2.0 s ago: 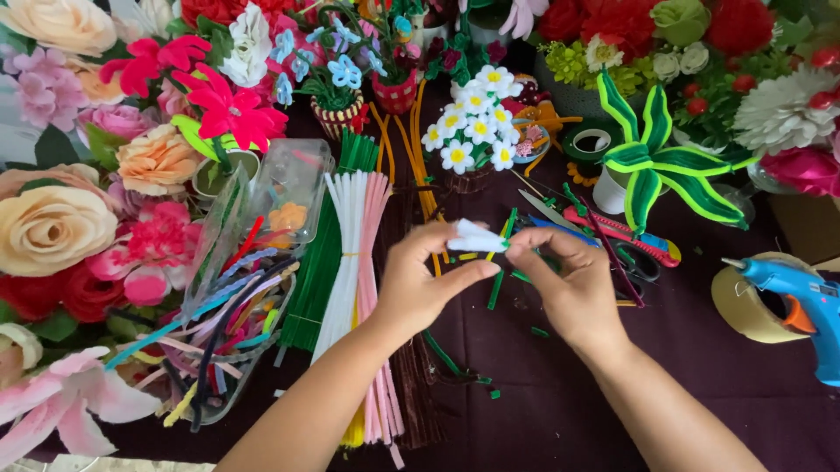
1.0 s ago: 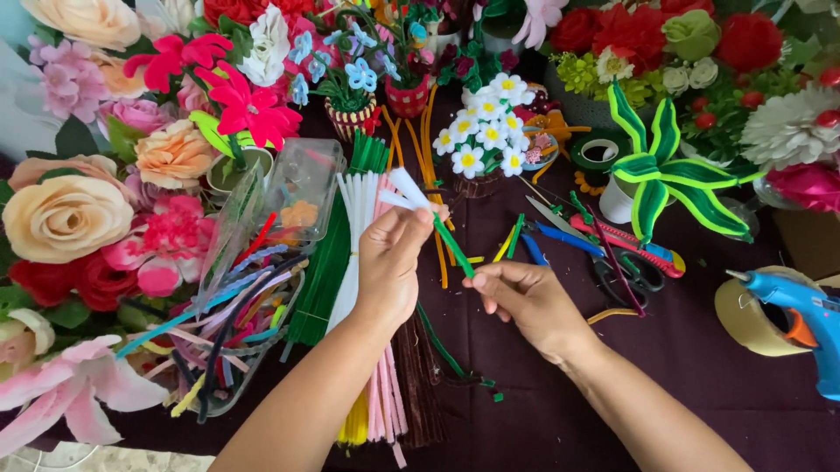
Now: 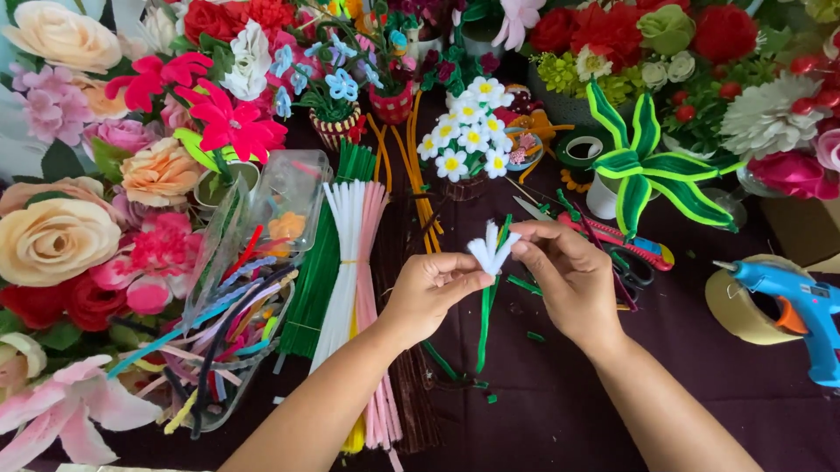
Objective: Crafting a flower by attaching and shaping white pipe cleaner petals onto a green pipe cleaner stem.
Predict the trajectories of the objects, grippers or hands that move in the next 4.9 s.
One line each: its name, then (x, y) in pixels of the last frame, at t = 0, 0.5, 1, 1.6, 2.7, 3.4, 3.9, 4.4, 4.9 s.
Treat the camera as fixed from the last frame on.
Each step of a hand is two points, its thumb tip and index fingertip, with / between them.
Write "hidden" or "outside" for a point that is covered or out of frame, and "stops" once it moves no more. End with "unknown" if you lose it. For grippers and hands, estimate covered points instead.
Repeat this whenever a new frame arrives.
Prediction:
white pipe cleaner flower with green stem: (491, 266) (496, 273) (491, 267) (473, 258) (476, 257) (491, 270) (493, 271) (491, 269) (486, 264)
left hand: (492, 280)/(497, 270) (493, 280)/(490, 279) (491, 277)/(485, 272) (472, 261)/(476, 261) (481, 264)/(485, 266) (491, 281)/(487, 275) (490, 280)/(489, 270) (488, 280)/(489, 271) (482, 272)/(487, 264)
right hand: (515, 248)/(513, 229) (519, 244)/(519, 236) (519, 250)/(527, 223) (508, 263)/(509, 253) (498, 297)/(506, 307) (491, 278)/(495, 269) (504, 270)/(502, 271) (494, 278)/(497, 279) (495, 282)/(481, 272)

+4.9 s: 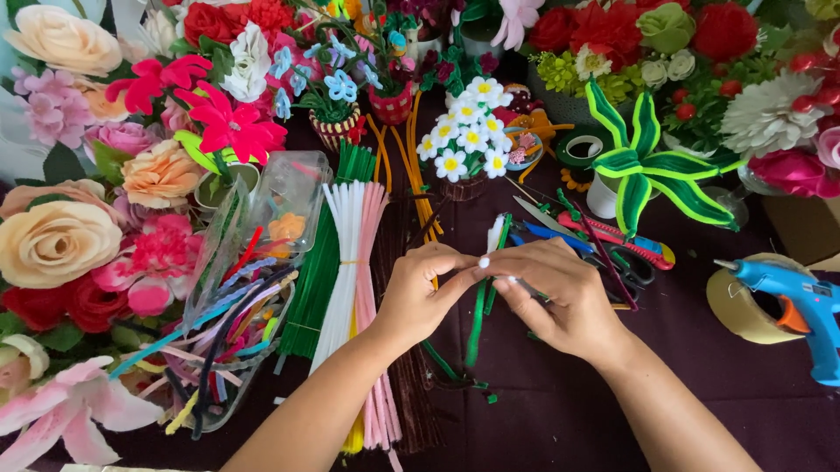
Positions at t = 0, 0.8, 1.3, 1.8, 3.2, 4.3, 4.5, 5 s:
white pipe cleaner flower with green stem: (486, 264) (474, 249) (473, 254) (475, 256) (456, 248) (494, 280) (498, 295) (483, 279)
left hand: (482, 272)/(487, 264) (467, 250)/(471, 247) (466, 257)/(474, 247) (468, 260)/(481, 249) (457, 249)/(459, 237) (493, 294)/(498, 286) (505, 302)/(507, 298) (486, 283)/(490, 276)
right hand: (494, 282)/(481, 272) (486, 293)/(481, 269) (493, 264)/(483, 260) (501, 251)/(504, 243) (486, 272)/(479, 269) (500, 271)/(497, 242) (491, 274)/(492, 283) (522, 253)/(499, 249)

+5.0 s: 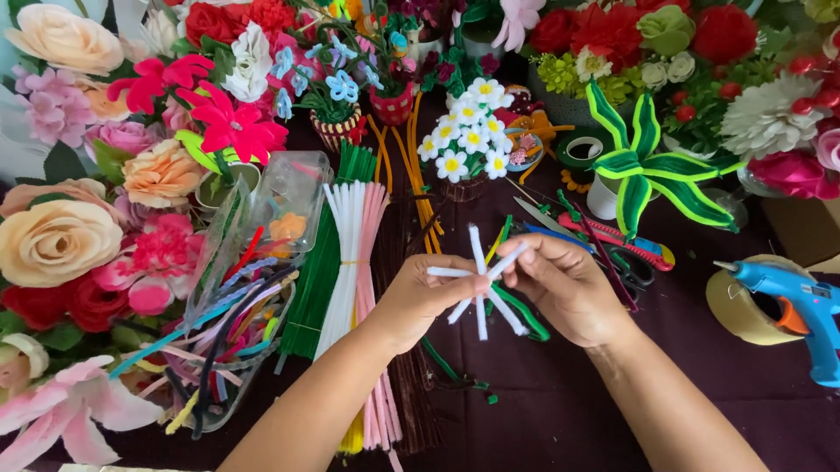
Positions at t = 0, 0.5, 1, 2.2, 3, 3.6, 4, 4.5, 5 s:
white pipe cleaner flower with green stem: (484, 279) (484, 280) (484, 270) (488, 268) (485, 267) (483, 282) (486, 273) (482, 262) (467, 253)
left hand: (488, 282)/(492, 276) (493, 284)/(497, 278) (478, 261)/(488, 271) (479, 273)/(492, 259) (483, 277)/(491, 258) (483, 284)/(486, 278) (482, 284)/(490, 271) (477, 275)/(484, 258) (469, 254)/(472, 257)
right hand: (524, 253)/(500, 249) (505, 283)/(493, 287) (495, 286)/(498, 281) (491, 267)/(499, 264) (497, 269)/(493, 276) (506, 284)/(495, 289) (495, 275)/(496, 272) (490, 259)/(491, 265) (487, 268)/(485, 267)

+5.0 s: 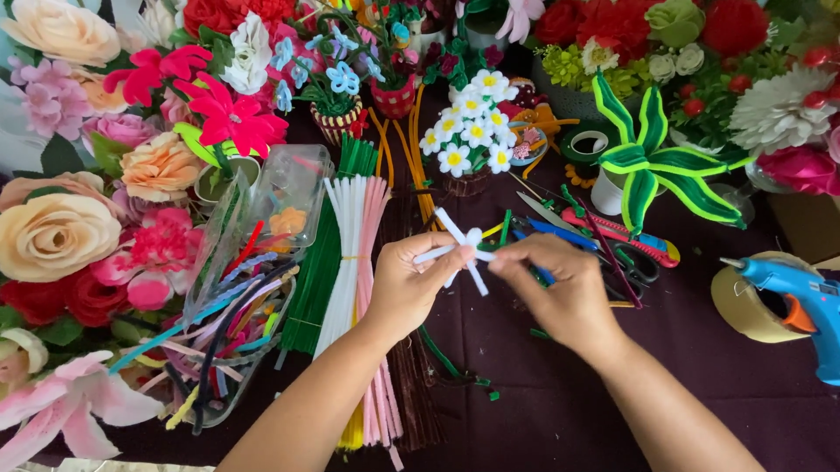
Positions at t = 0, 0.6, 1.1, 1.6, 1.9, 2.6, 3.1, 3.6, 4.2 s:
white pipe cleaner flower with green stem: (470, 249) (469, 252) (477, 262) (480, 259) (484, 261) (488, 266) (482, 260) (476, 257) (487, 269)
left hand: (472, 250)/(475, 253) (467, 250)/(471, 251) (480, 261)/(482, 265) (475, 258)/(486, 250) (479, 261)/(490, 251) (490, 266)/(493, 274) (484, 263)/(488, 264) (477, 264)/(484, 261) (490, 275)/(494, 268)
right hand: (490, 264)/(488, 263) (509, 271)/(496, 252) (498, 291)/(481, 283) (497, 281)/(496, 273) (496, 277)/(499, 272) (496, 270)/(502, 262) (497, 263)/(497, 265) (511, 253)/(505, 244) (503, 270)/(502, 284)

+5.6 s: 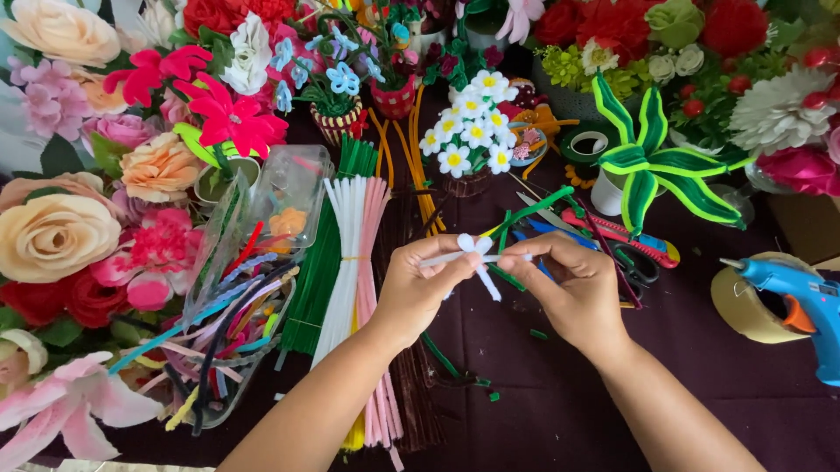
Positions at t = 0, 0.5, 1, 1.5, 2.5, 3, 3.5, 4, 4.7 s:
white pipe cleaner flower with green stem: (478, 257) (481, 262) (485, 263) (491, 266) (484, 259) (492, 265) (480, 256) (489, 273) (488, 266)
left hand: (482, 259)/(483, 248) (483, 264)/(488, 255) (482, 261)/(490, 253) (492, 267)/(499, 254) (482, 259)/(486, 252) (487, 266)/(492, 262) (475, 256)/(478, 253) (490, 277)/(491, 272) (488, 271)/(489, 262)
right hand: (501, 264)/(502, 256) (510, 273)/(490, 272) (496, 283)/(498, 273) (489, 276)/(500, 269) (494, 263)/(495, 261) (503, 270)/(506, 283) (518, 257)/(510, 252) (511, 270)/(507, 284) (504, 259)/(504, 270)

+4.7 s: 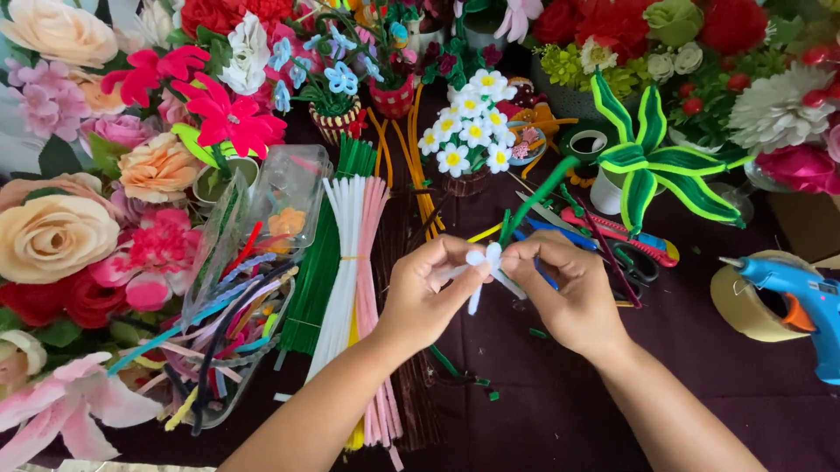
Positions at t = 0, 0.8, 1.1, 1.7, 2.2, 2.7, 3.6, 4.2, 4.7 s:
right hand: (504, 258)/(504, 268) (532, 244)/(510, 219) (516, 260)/(505, 244) (538, 241)/(514, 231) (503, 267)/(511, 272) (526, 260)/(504, 261) (503, 276)/(503, 270) (496, 264)/(502, 261) (503, 263)/(502, 261)

